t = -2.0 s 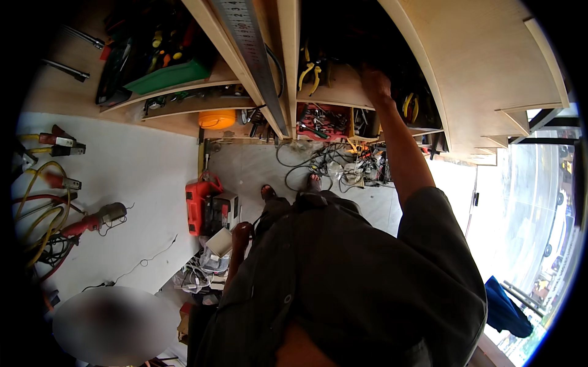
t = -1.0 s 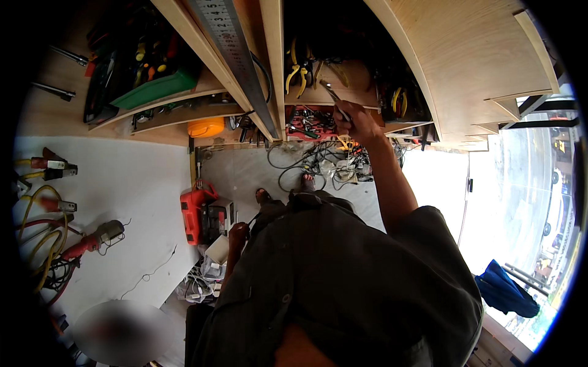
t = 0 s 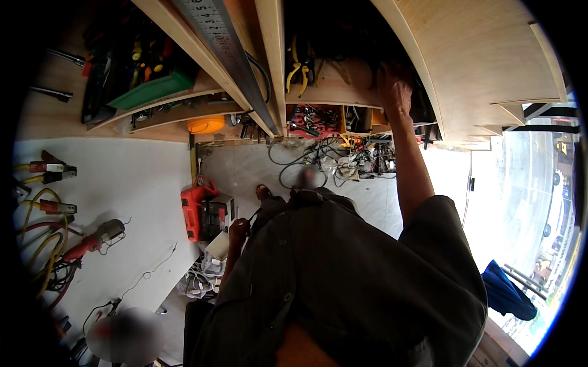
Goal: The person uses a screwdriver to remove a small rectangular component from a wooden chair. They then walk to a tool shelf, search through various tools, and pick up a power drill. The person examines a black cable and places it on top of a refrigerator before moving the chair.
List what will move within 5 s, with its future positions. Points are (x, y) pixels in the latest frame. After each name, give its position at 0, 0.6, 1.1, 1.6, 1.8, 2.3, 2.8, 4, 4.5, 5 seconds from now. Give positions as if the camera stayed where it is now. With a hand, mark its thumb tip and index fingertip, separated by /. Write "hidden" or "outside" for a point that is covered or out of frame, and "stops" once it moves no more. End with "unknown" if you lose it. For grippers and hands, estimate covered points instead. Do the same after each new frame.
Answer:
red-handled pliers: hidden hidden (357, 84) (380, 96) (380, 96) hidden hidden hidden hidden hidden
dark tray of pliers: (411, 99) (411, 99) (411, 99) (395, 106) (395, 103) (394, 104) (394, 102) (409, 100) stops
left hand: (247, 221)/(247, 219) (248, 225)/(246, 222) (243, 221)/(243, 219) (246, 218)/(247, 220) (246, 220)/(245, 217) (247, 219)/(247, 219) (245, 220)/(245, 218) (256, 236)/(255, 236) (249, 226)/(249, 226) (247, 232)/(248, 235)
right hand: (378, 67)/(382, 60) (362, 76)/(362, 74) (376, 81)/(370, 75) (421, 103)/(415, 92) (422, 106)/(419, 96) (431, 106)/(427, 98) (407, 96)/(413, 91) (377, 35)/(377, 31) (346, 48)/(342, 40) (374, 69)/(377, 59)

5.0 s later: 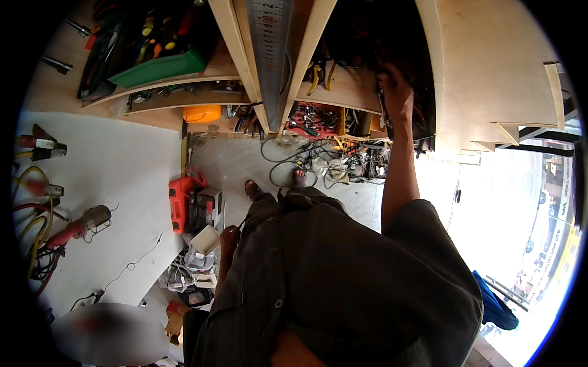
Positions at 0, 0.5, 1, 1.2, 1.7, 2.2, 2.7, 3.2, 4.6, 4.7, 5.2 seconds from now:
dark tray of pliers: (413, 112) (407, 114) (407, 110) (408, 101) (408, 96) (397, 91) (388, 92) stops
left hand: (236, 228)/(237, 230) (240, 213)/(241, 211) (243, 218)/(242, 216) (245, 221)/(243, 217) (242, 214)/(243, 214) (245, 223)/(245, 222) (258, 239)/(256, 239) (260, 235)/(259, 236) (250, 228)/(250, 228) stops
right hand: (383, 77)/(386, 67) (418, 135)/(429, 132) (415, 129)/(406, 130) (415, 112)/(405, 111) (413, 107)/(409, 113) (402, 77)/(408, 78) (394, 41)/(401, 39) (403, 37)/(405, 34) (375, 17)/(378, 14) (377, 19)/(379, 16) (405, 29)/(400, 26)

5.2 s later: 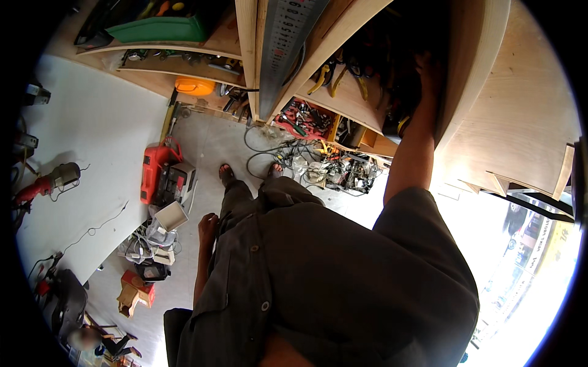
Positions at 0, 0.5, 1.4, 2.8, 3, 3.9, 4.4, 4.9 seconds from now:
bright yellow-handled pliers: (321, 76) (321, 76) (321, 76) (321, 76) (321, 76) (362, 48) (374, 42) (374, 42)
right hand: (426, 54)/(422, 50) (369, 42)/(384, 35) (363, 120)/(345, 104) (360, 55)/(371, 54) (315, 76)/(329, 80) (365, 64)/(357, 66) (314, 75)/(326, 50) (314, 79)/(316, 57)

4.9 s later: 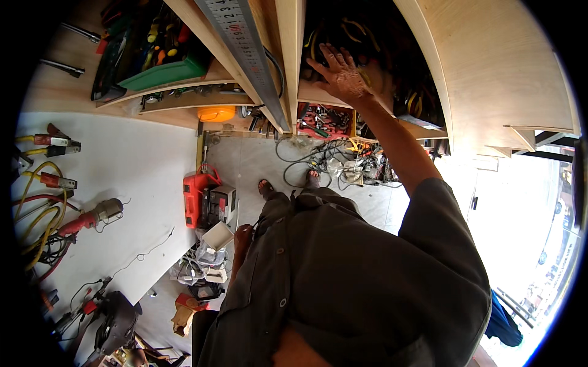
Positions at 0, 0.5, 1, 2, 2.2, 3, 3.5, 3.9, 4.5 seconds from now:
long-nose pliers with dull yellow handles: (348, 75) (348, 75) (348, 75) (349, 104) (360, 110) hidden hidden hidden hidden
right hand: (317, 82)/(311, 61) (314, 77)/(313, 62) (400, 104)/(412, 91) (355, 102)/(348, 95) (383, 115)/(360, 104) (396, 33)/(403, 32) (393, 35)/(398, 32) (383, 76)/(384, 68) (380, 73)/(386, 71)

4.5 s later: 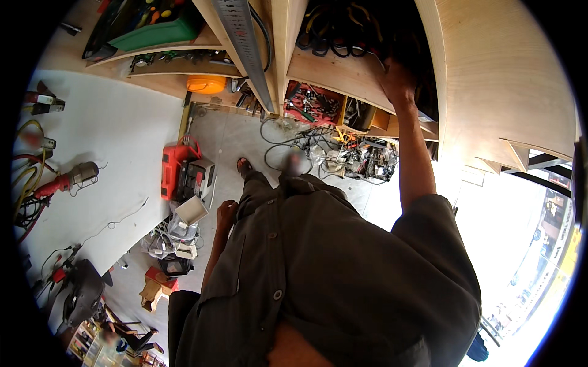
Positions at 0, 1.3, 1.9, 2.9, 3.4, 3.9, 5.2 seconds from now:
silver slip-joint pliers: (379, 62) (349, 78) (317, 98) (325, 100) (322, 104) hidden hidden
left hand: (235, 204)/(234, 202) (233, 198)/(232, 195) (288, 129)/(294, 135) (296, 122)/(297, 137) (321, 149)/(317, 155) (293, 169)/(285, 171) (232, 226)/(234, 231)
right hand: (378, 64)/(385, 63) (379, 82)/(377, 81) (352, 115)/(342, 109) (347, 117)/(335, 127) (324, 119)/(313, 124) (414, 83)/(417, 79) (385, 85)/(390, 76)

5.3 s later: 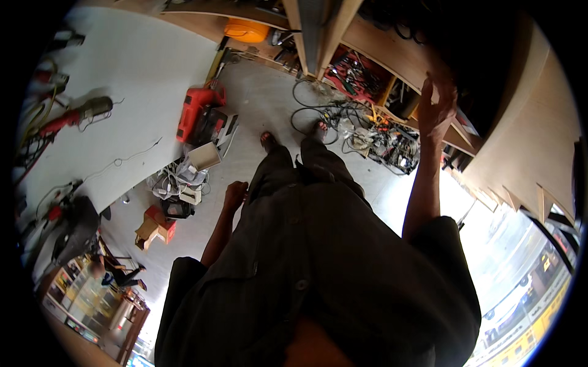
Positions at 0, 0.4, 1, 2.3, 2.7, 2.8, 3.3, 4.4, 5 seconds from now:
white tube lamp with cord: hidden hidden (162, 173) (162, 173) (162, 173) (162, 173) (162, 173) (165, 165) (168, 162)
left hand: (247, 184)/(246, 188) (251, 164)/(255, 171) (241, 224)/(246, 225) (278, 250)/(284, 246) (267, 254)/(273, 251) (264, 254)/(270, 251) (229, 263)/(234, 259) (212, 244)/(210, 244) (213, 243)/(212, 243)
right hand: (429, 82)/(430, 75) (338, 154)/(341, 149) (335, 160)/(346, 159) unknown

